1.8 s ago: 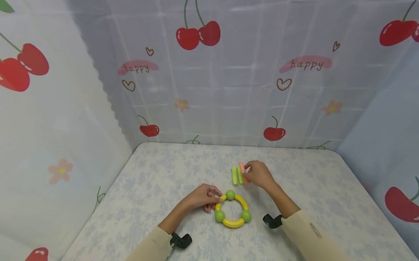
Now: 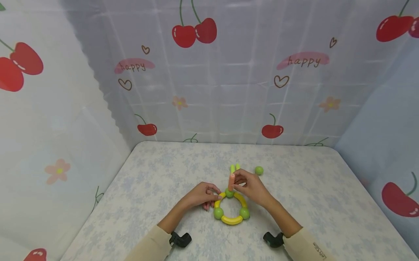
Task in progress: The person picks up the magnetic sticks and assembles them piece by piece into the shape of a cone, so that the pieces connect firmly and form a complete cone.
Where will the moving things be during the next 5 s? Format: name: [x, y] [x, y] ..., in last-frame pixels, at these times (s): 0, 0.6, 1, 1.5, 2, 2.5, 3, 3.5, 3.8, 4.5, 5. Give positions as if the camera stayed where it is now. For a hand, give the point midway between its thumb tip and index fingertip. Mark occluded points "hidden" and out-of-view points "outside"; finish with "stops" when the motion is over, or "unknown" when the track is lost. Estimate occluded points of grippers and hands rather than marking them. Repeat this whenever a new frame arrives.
pink magnetic stick: [231, 182] [231, 182] [231, 183] [230, 183] [235, 185] [241, 189] [244, 193] [245, 202] [244, 206] stops
left hand: [224, 197] [224, 197] [222, 199] [222, 205] [220, 205] [219, 204] [219, 199] [224, 195] [228, 194] [222, 198] [221, 199]
right hand: [233, 182] [231, 184] [233, 189] [233, 192] [237, 194] [244, 198] [248, 202] [250, 209] [249, 213] [249, 183] [242, 171]

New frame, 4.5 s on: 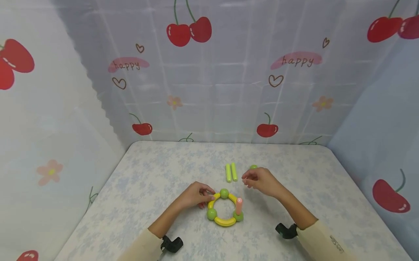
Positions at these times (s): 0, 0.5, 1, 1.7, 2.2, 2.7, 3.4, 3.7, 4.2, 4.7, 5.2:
lime green magnetic stick: [234, 172] [234, 172] [234, 172] [235, 173] [236, 172] [230, 178] [225, 183] [226, 183] [226, 184] [229, 183] [235, 185]
right hand: [244, 181] [237, 170] [237, 170] [238, 174] [238, 173] [231, 181] [227, 185] [228, 186] [230, 191] [232, 192] [239, 193]

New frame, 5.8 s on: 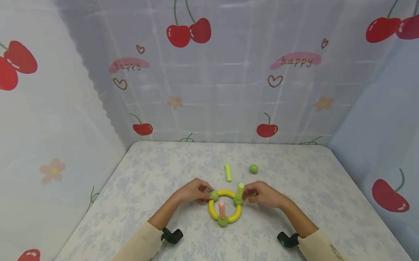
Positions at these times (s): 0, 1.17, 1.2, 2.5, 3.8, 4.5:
pink magnetic stick: [222, 210] [210, 203] stops
lime green magnetic stick: [240, 191] [238, 207] stops
right hand: [245, 199] [244, 214] [245, 213] [231, 174] [233, 175] [229, 182]

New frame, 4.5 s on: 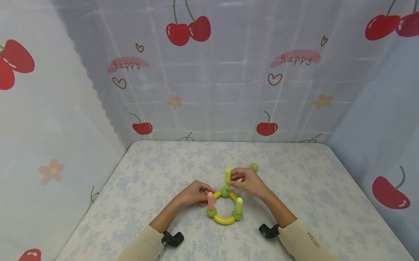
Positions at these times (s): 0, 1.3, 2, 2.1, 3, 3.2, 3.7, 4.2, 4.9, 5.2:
green magnetic ball: [254, 167] [254, 167] [253, 169] [253, 170] [249, 167] [249, 165] [243, 163] [236, 165] [229, 172] [228, 174]
right hand: [229, 181] [244, 168] [255, 169] [255, 169] [252, 167] [250, 165] [245, 163] [238, 165] [231, 173] [229, 174]

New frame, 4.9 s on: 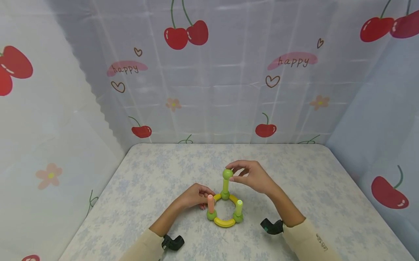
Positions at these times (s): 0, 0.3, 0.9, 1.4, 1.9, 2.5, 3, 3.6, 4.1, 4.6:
green magnetic ball: [228, 174] [227, 176] [227, 176] [227, 175] [225, 178] [221, 185] stops
left hand: [216, 197] [216, 197] [207, 197] [213, 202] [217, 199] stops
right hand: [230, 175] [228, 176] [229, 175] [229, 176] [226, 179] [222, 186] [225, 182] [243, 200] [234, 204] [230, 202]

